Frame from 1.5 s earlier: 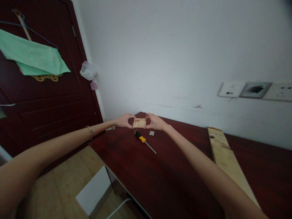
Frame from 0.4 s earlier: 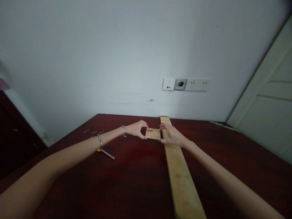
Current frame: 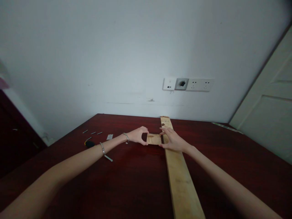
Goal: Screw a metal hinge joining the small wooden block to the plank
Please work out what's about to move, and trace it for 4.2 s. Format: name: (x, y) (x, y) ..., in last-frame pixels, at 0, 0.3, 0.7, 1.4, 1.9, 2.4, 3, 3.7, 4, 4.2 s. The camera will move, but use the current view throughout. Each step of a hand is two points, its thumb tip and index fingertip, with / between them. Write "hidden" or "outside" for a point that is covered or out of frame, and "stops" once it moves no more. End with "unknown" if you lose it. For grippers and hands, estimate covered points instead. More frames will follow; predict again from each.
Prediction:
left hand: (146, 146)/(149, 137) (147, 148)/(149, 139) (149, 150)/(151, 139) (150, 151)/(153, 139) (151, 151)/(153, 140) (150, 150)/(152, 139) (150, 150)/(152, 139) (150, 151)/(152, 138) (151, 147)/(152, 136) (148, 141)/(151, 134)
right hand: (160, 146)/(159, 128) (168, 134)/(168, 124) (170, 139)/(170, 130) (171, 139)/(170, 130) stops

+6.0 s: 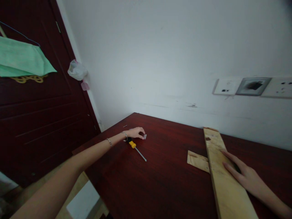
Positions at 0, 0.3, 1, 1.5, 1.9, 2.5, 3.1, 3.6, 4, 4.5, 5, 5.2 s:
small metal hinge: (145, 137) (145, 135) (188, 124) (205, 127) (203, 128) (204, 129) (204, 128) (204, 131) (204, 132) (204, 132) stops
left hand: (145, 140)/(145, 136) (145, 139)/(146, 134) (185, 128)/(188, 122) (200, 132)/(205, 124) (200, 133)/(205, 125) (201, 134)/(206, 128) (196, 127)/(198, 126) (200, 129)/(199, 131) (199, 130)/(200, 132) (199, 130)/(199, 132) (201, 130)/(200, 132) (203, 131)/(201, 132)
right hand: (225, 162)/(222, 152) (225, 161)/(223, 152) (218, 144)/(214, 135) (208, 128)/(206, 125) (204, 130)/(203, 126) (200, 132)/(202, 130) (202, 130)/(204, 128) (202, 133)/(204, 131) (203, 135)/(203, 131) (202, 134)/(204, 131) (204, 134)/(203, 129) (202, 134)/(203, 129)

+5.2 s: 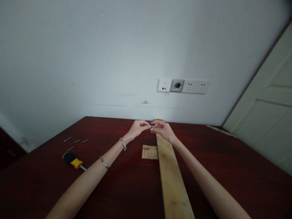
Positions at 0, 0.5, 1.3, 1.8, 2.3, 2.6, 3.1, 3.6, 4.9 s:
right hand: (151, 130)/(151, 124) (150, 130)/(150, 125) (149, 130)/(150, 125) (150, 131)/(150, 124) (153, 127)/(152, 125) (153, 124)/(153, 125) (153, 127)/(150, 126) (152, 127)/(149, 125) (154, 123)/(153, 124)

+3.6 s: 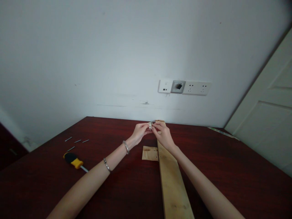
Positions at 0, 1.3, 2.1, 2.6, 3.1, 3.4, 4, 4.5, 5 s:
small metal hinge: (151, 126) (154, 125) (154, 125) (152, 124) (151, 134) (151, 134) (150, 142) (150, 140) (151, 127)
left hand: (151, 124)/(152, 127) (154, 129)/(153, 127) (154, 129)/(154, 126) (153, 128)/(154, 125) (152, 127)/(156, 126) (150, 132)/(151, 132) (151, 145)/(151, 141) (150, 141)/(151, 141) (153, 127)/(152, 127)
right hand: (153, 128)/(150, 126) (155, 124)/(154, 124) (155, 124)/(155, 124) (152, 125)/(152, 122) (152, 125)/(152, 123) (154, 128)/(153, 128) (155, 132)/(152, 130) (156, 130)/(153, 130) (151, 135)/(150, 123)

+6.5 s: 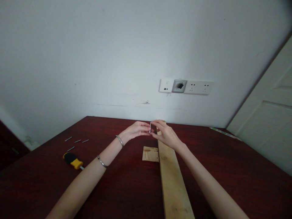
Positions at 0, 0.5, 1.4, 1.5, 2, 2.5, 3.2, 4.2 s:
small metal hinge: (150, 128) (151, 131) (154, 133) (154, 133) (155, 130) (152, 128) (155, 129) (154, 131)
left hand: (151, 130)/(151, 128) (151, 132)/(151, 131) (154, 133)/(154, 132) (155, 134)/(155, 131) (155, 129)/(158, 140) (151, 127)/(152, 131) (154, 127)/(156, 131) (154, 137)/(156, 128)
right hand: (153, 133)/(149, 124) (154, 136)/(151, 129) (154, 131)/(153, 129) (154, 131)/(154, 131) (158, 130)/(158, 130) (158, 128)/(156, 124) (158, 127)/(158, 129) (156, 137)/(155, 126)

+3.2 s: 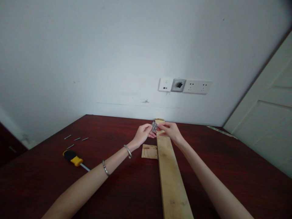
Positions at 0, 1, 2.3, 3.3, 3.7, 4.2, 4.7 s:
small metal hinge: (154, 127) (153, 129) (157, 152) stops
left hand: (154, 125)/(155, 129) (153, 135)/(155, 126) (158, 159)/(158, 151) stops
right hand: (157, 126)/(157, 127) (155, 134)/(154, 124) (161, 156)/(158, 149) stops

